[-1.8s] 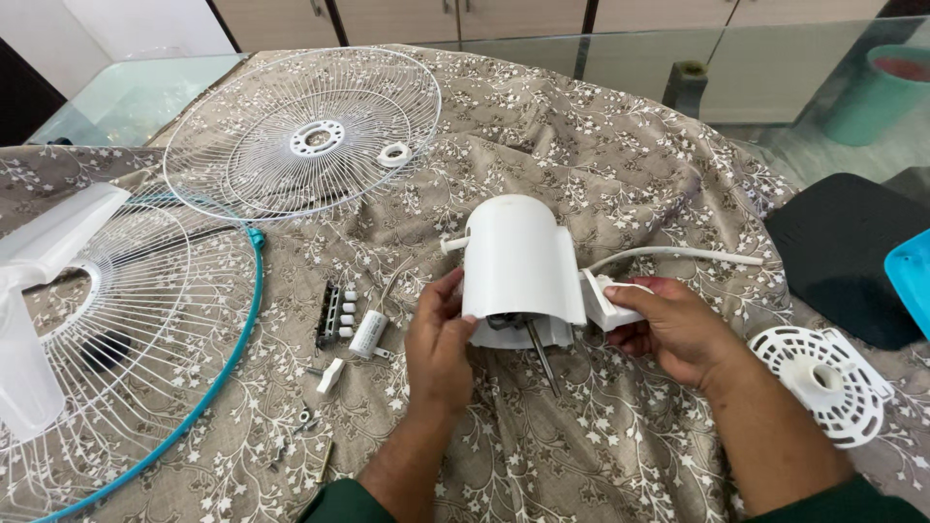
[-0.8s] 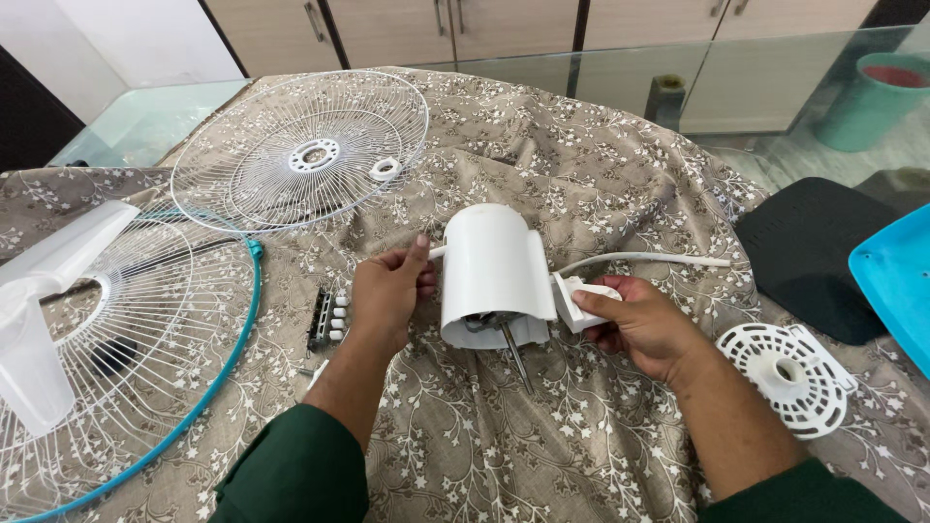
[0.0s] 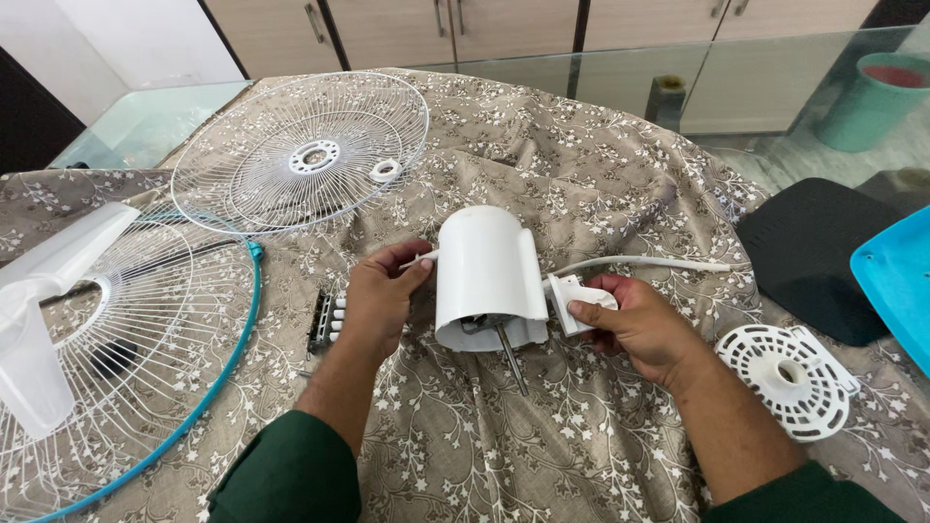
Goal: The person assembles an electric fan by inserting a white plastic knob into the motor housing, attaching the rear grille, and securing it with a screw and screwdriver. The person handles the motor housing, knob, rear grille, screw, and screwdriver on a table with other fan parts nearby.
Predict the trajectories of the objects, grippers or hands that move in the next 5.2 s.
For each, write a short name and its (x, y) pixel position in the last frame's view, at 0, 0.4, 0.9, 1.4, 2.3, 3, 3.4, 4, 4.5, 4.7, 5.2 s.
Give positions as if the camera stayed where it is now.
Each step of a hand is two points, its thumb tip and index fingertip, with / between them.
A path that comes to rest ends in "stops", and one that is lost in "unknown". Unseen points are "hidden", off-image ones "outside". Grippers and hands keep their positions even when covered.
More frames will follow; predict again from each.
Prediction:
small white plastic knob: (424, 259) (428, 256) (432, 249) (440, 242) stops
left hand: (424, 256)/(427, 244) (421, 255)/(427, 249) (429, 253)/(430, 239) (444, 284)/(427, 270) (462, 289)/(448, 277) (454, 289)/(481, 296) (463, 291)/(491, 304) (470, 304)/(464, 326) (454, 371)/(426, 343) (392, 397)/(378, 358) (218, 435)/(211, 411)
right hand: (575, 305)/(573, 293) (573, 307)/(573, 298) (571, 306)/(569, 304) (567, 295)/(578, 291) (503, 347)/(502, 375) (503, 347)/(512, 363) (512, 340)/(514, 371) (502, 357)/(521, 371) (581, 399)/(569, 374) (576, 400)/(574, 381) (449, 460)/(458, 439)

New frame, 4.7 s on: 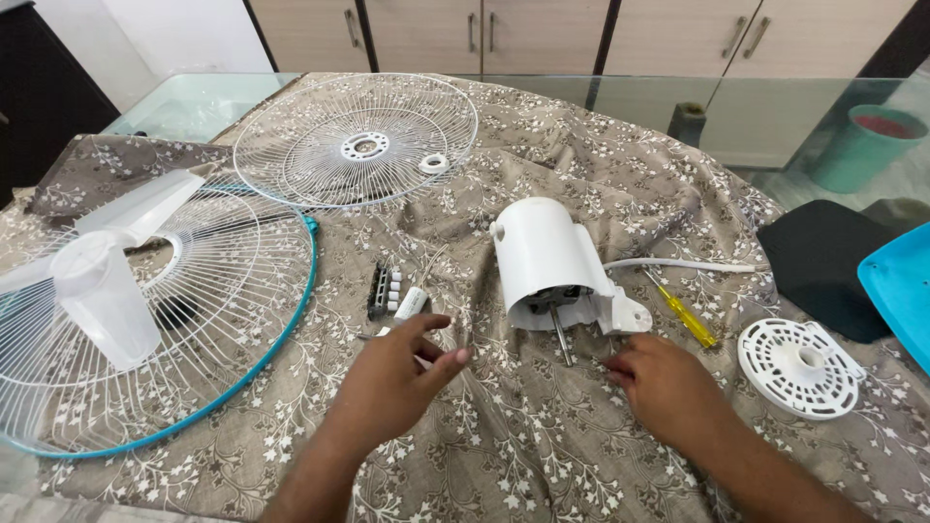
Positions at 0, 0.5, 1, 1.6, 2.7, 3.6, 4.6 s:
round white slotted rear grille: (799, 366) (799, 366) (799, 366) (799, 366) (799, 366) (799, 366) (786, 350)
yellow screwdriver: (683, 314) (683, 314) (683, 314) (683, 314) (696, 307) (703, 293) (698, 308)
left hand: (465, 354)/(444, 323) (292, 383)/(281, 362) (316, 436)/(293, 371) (321, 436)/(299, 363) (548, 296)/(562, 314) (557, 291)/(586, 316) (563, 350)/(557, 330)
right hand: (614, 381)/(611, 365) (510, 417)/(515, 401) (376, 384)/(382, 373) (417, 427)/(417, 396) (733, 323)/(723, 301) (712, 306)/(731, 288) (730, 354)/(783, 304)

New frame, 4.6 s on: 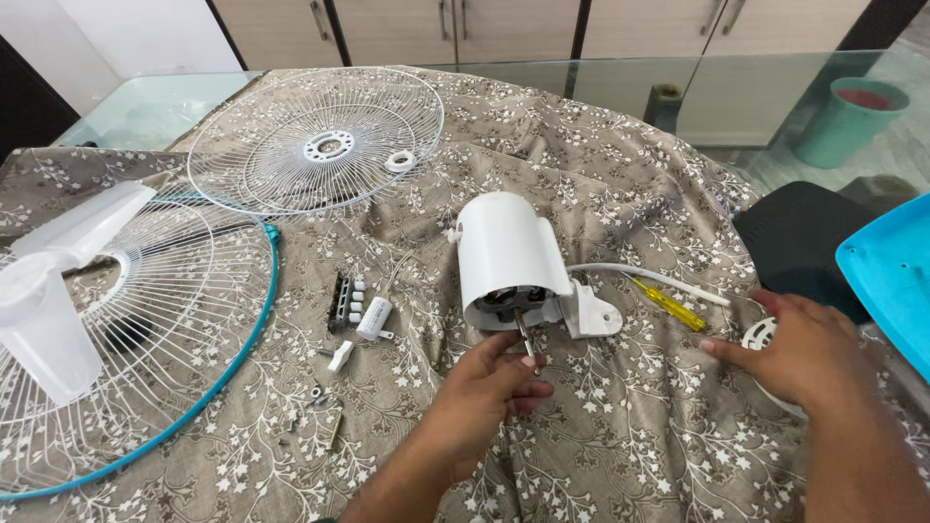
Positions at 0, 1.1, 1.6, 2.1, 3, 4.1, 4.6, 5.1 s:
round white slotted rear grille: (764, 343) (539, 426) (560, 400) (549, 380) (536, 375) (527, 334) stops
left hand: (529, 357)/(526, 335) (507, 426)/(509, 384) (504, 420)/(521, 413) (512, 401)/(505, 410) (500, 403)/(452, 356) (505, 336)/(459, 277) (493, 358)/(470, 339) (498, 335)/(483, 299)
right hand: (709, 349)/(761, 294) (582, 516)/(565, 378) (591, 402)/(591, 394) (567, 387)/(580, 376) (561, 393)/(561, 380) (555, 348)/(579, 324) (565, 351)/(572, 349) (555, 361)/(580, 333)

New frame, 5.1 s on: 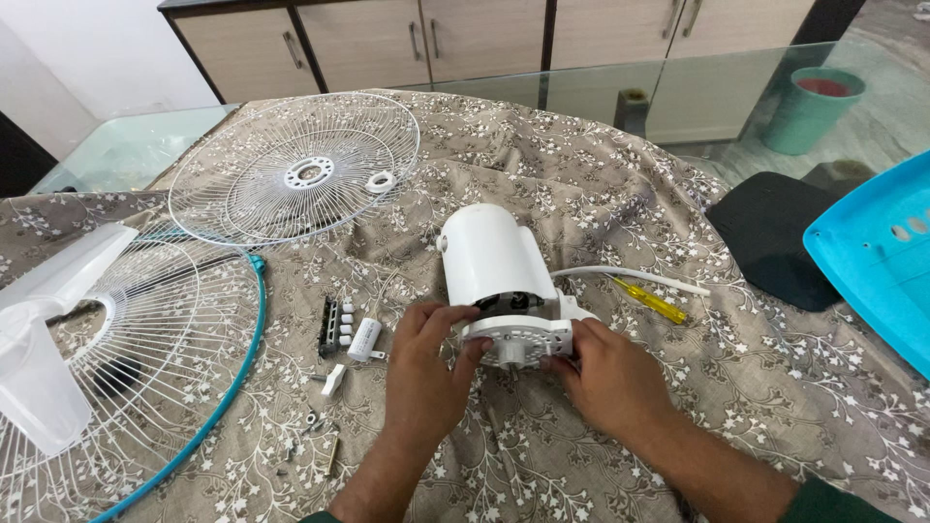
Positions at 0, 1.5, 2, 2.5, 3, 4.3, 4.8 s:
white fan motor housing: (496, 264) (529, 328) (528, 323) (524, 328) (521, 321) (517, 322) (527, 327)
round white slotted rear grille: (516, 338) (522, 271) (529, 255) (541, 262) (535, 256) (531, 259) (538, 265)
left hand: (485, 345)/(467, 311) (494, 250)/(472, 303) (483, 250)/(466, 200) (485, 269)/(474, 205) (552, 324)/(425, 220) (549, 330)/(429, 219) (551, 310)/(479, 219)
right hand: (544, 365)/(566, 335) (551, 284)/(557, 292) (556, 247)/(592, 217) (566, 330)/(557, 216) (539, 330)/(563, 233) (547, 325)/(548, 240) (558, 341)/(557, 255)

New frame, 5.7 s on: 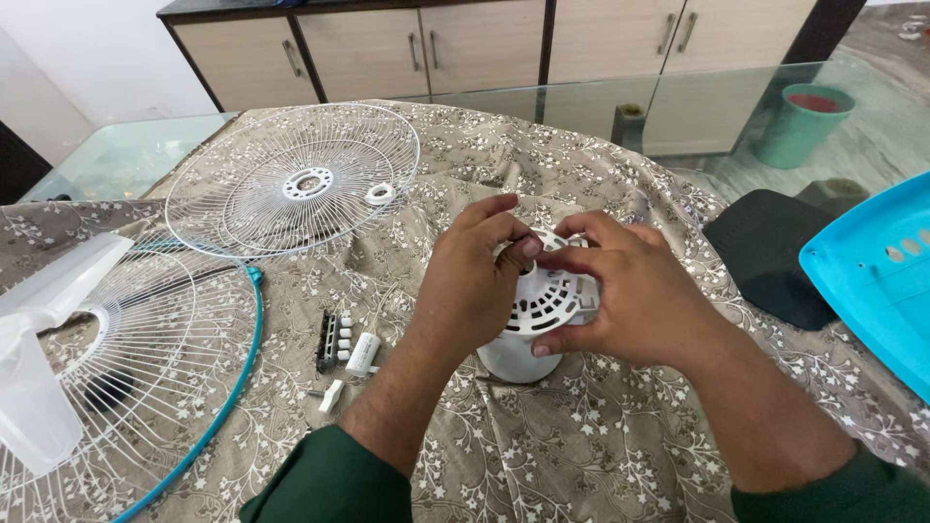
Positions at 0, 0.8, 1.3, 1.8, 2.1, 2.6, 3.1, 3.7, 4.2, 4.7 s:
left hand: (531, 244)/(529, 243) (523, 237)/(521, 236) (524, 232)/(521, 234) (523, 243)/(514, 247) (528, 243)/(528, 239) (526, 257)/(531, 249) (536, 359)/(439, 242) (544, 351)/(425, 235) (534, 353)/(489, 252) (543, 356)/(493, 261)
right hand: (540, 361)/(539, 264) (566, 341)/(549, 243) (585, 318)/(572, 233) (572, 325)/(567, 243) (571, 332)/(567, 248) (568, 335)/(551, 244) (573, 344)/(547, 245) (564, 354)/(543, 267) (583, 359)/(553, 275) (535, 282)/(531, 275)

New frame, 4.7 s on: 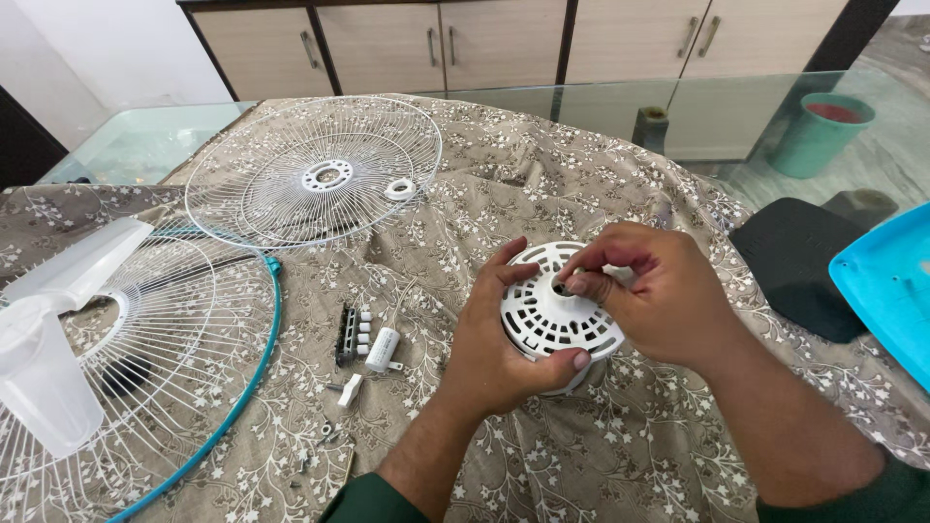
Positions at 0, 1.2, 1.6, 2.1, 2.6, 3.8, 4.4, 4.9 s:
left hand: (579, 359)/(526, 260) (577, 359)/(549, 259) (571, 350)/(537, 248) (570, 346)/(522, 247) (567, 349)/(517, 256) (571, 360)/(528, 258) (573, 354)/(516, 261) (569, 352)/(516, 259)
right hand: (571, 284)/(566, 276) (547, 269)/(555, 254) (548, 268)/(557, 258) (551, 275)/(564, 259) (681, 205)/(698, 203) (604, 249)/(592, 255) (599, 250)/(586, 249) (614, 332)/(574, 248)

